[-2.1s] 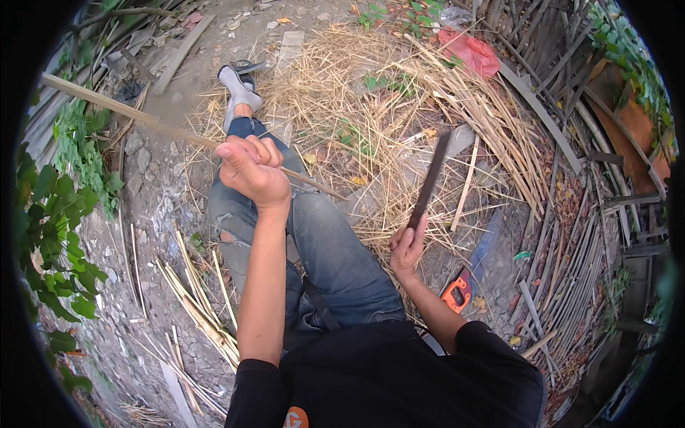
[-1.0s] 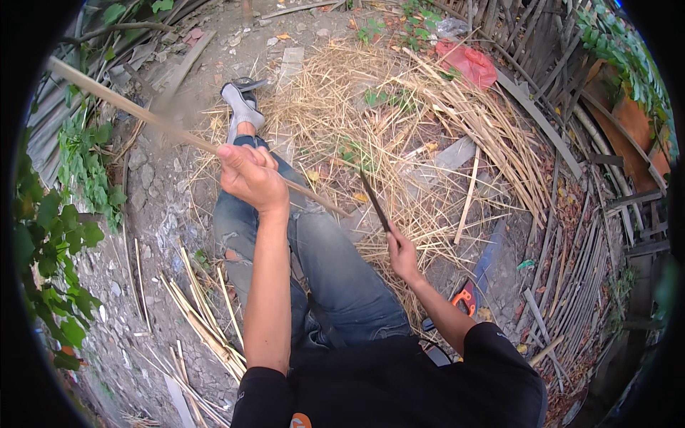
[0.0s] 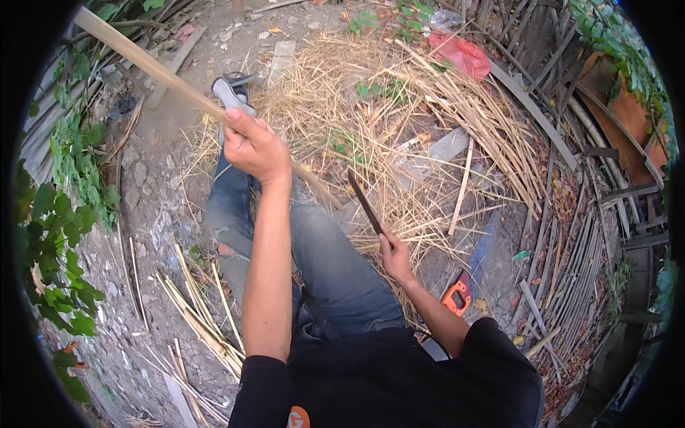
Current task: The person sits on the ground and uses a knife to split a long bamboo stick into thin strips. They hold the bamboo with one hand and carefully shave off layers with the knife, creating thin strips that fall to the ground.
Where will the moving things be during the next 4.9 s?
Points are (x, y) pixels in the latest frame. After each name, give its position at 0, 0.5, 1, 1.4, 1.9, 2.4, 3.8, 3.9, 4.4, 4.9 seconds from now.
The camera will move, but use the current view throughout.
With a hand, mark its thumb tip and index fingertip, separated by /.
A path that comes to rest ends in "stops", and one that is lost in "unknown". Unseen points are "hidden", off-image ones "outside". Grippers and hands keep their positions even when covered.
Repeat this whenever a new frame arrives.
long flat bamboo strip: (227, 120) (213, 138) (195, 173) (184, 193) (147, 159) (233, 51) (302, 17) (310, 20) (328, 24) (343, 18)
long dark machete: (369, 212) (369, 197) (371, 225) (390, 206) (374, 191) (358, 171) (386, 170) (443, 108) (577, 113) (612, 109)
left hand: (231, 118)/(262, 128) (204, 125)/(238, 141) (173, 174)/(212, 180) (155, 203)/(208, 175) (93, 159)/(130, 133) outside/(238, 9) outside outside outside outside
right hand: (382, 238)/(383, 224) (383, 229)/(384, 213) (385, 255)/(385, 243) (396, 234)/(400, 220) (383, 232)/(389, 207) (382, 239)/(386, 198) (417, 236)/(417, 188) (478, 192)/(475, 140) (572, 186)/(573, 144) (609, 185)/(615, 142)

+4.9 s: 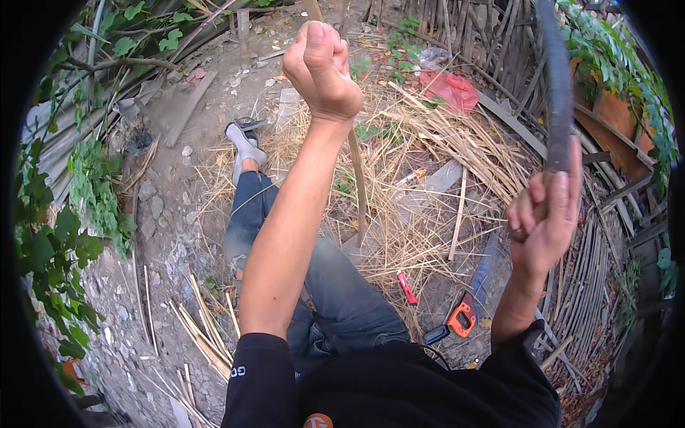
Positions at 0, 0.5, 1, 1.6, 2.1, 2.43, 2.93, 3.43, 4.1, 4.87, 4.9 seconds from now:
long flat bamboo strip: (338, 86) (351, 85) (334, 86) (334, 87) (333, 90) (342, 85) (322, 85) (299, 82) (276, 94) (241, 144) (239, 146)
long dark machete: (560, 112) (574, 111) (532, 131) (413, 161) (461, 126) (401, 197) (455, 134) (400, 209) (393, 235) (389, 262) (389, 263)
left hand: (306, 21)/(332, 52) (331, 21)/(354, 47) (271, 21)/(324, 50) (268, 32)/(326, 55) (271, 34)/(332, 62) (285, 21)/(340, 53) (261, 21)/(317, 50) (227, 37)/(286, 62) (192, 57)/(251, 73) (170, 94)/(207, 110) (168, 97)/(204, 112)
right hand: (564, 177)/(570, 140) (582, 175)/(588, 133) (541, 191)/(550, 153) (446, 208)/(438, 177) (493, 190)/(492, 150) (436, 241)/(434, 204) (478, 209)/(480, 171) (413, 250)/(414, 225) (399, 260)/(401, 244) (397, 284)/(397, 270) (397, 284)/(397, 269)

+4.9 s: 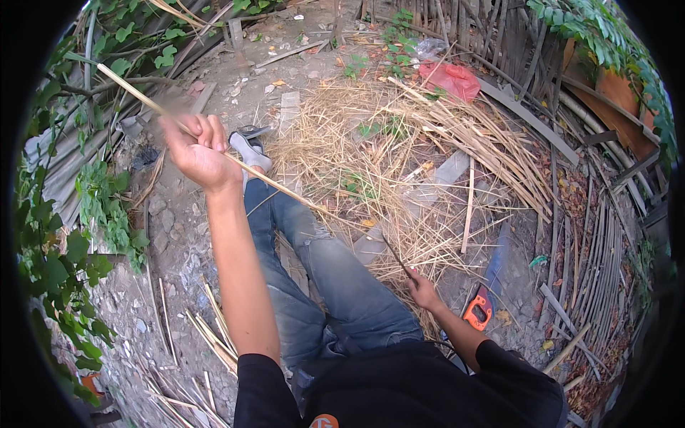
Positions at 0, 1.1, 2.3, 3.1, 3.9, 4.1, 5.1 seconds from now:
long flat bamboo strip: (232, 159) (284, 142) (303, 261) (293, 279) (303, 263) (297, 260) (299, 268)
long dark machete: (398, 260) (404, 227) (451, 247) stops
red utility knife: (416, 286) (416, 286) (420, 277) (354, 249) (289, 260) (284, 268) (280, 287)
left hand: (158, 120)/(195, 130) (301, 153)/(303, 148) (265, 315)/(283, 309) (272, 328)/(264, 320) (296, 288)/(310, 290) (292, 285)/(306, 287) (299, 293)/(296, 277)
right hand: (408, 280)/(408, 265) (412, 253)/(415, 236) (423, 284)/(427, 274) (381, 254)/(375, 239) (352, 247)/(341, 235) (352, 246)/(339, 243) (314, 286)/(337, 286)

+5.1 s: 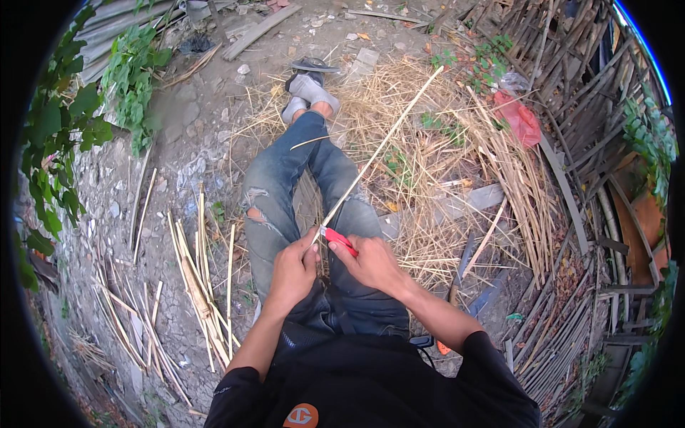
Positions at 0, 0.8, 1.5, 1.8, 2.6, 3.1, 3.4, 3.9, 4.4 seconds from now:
long flat bamboo strip: (326, 221) (322, 226) (310, 206) (312, 207) (318, 205) (316, 206) (316, 207) (316, 208) (329, 215)
red utility knife: (340, 241) (338, 236) (365, 216) (372, 215) (368, 212) (365, 216) (361, 221) (362, 223) (351, 211)
left hand: (314, 247)/(318, 229) (306, 258)/(309, 240) (297, 248)/(298, 233) stops
right hand: (335, 246)/(355, 256) (330, 241)/(351, 244) (369, 207)/(349, 211) (373, 210)/(355, 206) (368, 217)/(353, 206) (366, 221)/(353, 202) (362, 230)/(353, 203) (362, 239)/(354, 201) (320, 227)/(338, 203)

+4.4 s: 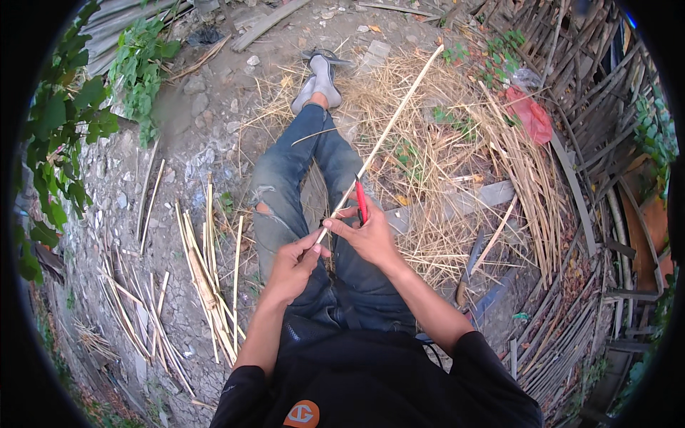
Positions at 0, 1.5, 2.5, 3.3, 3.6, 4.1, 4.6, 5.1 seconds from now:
long flat bamboo strip: (339, 208) (339, 183) (337, 194) (329, 206) (316, 189) (340, 196) (328, 181) (326, 177)
red utility knife: (362, 203) (355, 199) (353, 204) (446, 158) (408, 186) (355, 205) (331, 213) (336, 194)
left hand: (319, 248)/(324, 229) (310, 244)/(313, 231) (306, 255)/(305, 239) (284, 289)/(283, 273) (286, 271)/(284, 256) (306, 265)/(306, 248) (300, 258)/(302, 243) (298, 257)/(303, 242)
right hand: (330, 219)/(348, 195) (353, 202)/(366, 211) (343, 208)/(365, 211) (442, 152)/(444, 178) (402, 188)/(411, 205) (345, 209)/(369, 211) (319, 218)/(335, 223) (322, 197)/(339, 203)

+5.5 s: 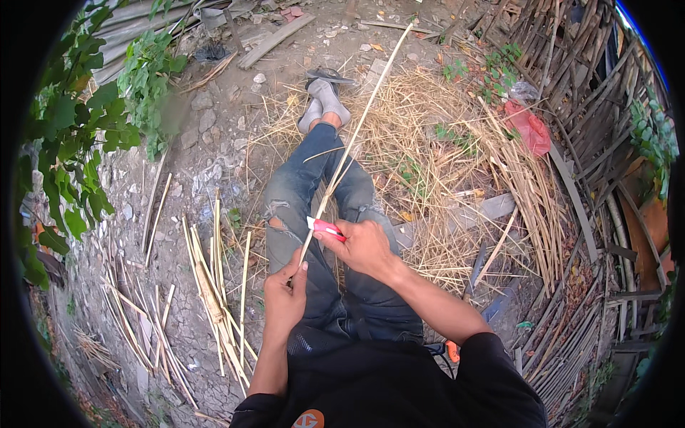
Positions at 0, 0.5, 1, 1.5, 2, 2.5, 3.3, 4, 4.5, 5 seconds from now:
long flat bamboo strip: (326, 197) (332, 197) (337, 203) (348, 249) (365, 259) (350, 234) (328, 233) (326, 245) (322, 247) (310, 249)
red utility knife: (327, 229) (342, 212) (345, 222) (434, 157) (491, 156) (464, 140) (451, 180) (436, 173) (432, 168) (493, 182)
thin bamboo shaving: (338, 180) (352, 201) (363, 219) (372, 232) (395, 238) (508, 48) hidden hidden (482, 133) hidden
left hand: (303, 266)/(302, 252) (306, 279)/(310, 265) (305, 280)/(306, 268) (299, 315)/(300, 299) (283, 327)/(289, 307) (262, 310)/(271, 298) (240, 302)/(243, 288) (232, 315)/(235, 303) (225, 315)/(229, 303) (206, 320)/(212, 309)
right hand: (322, 235)/(338, 235) (332, 217)/(357, 223) (336, 229)/(357, 233) (427, 154)/(436, 178) (485, 152)/(493, 166) (464, 128)/(462, 157) (436, 183)/(443, 178) (419, 173)/(423, 174) (420, 173)/(425, 175) (476, 177)/(476, 188)

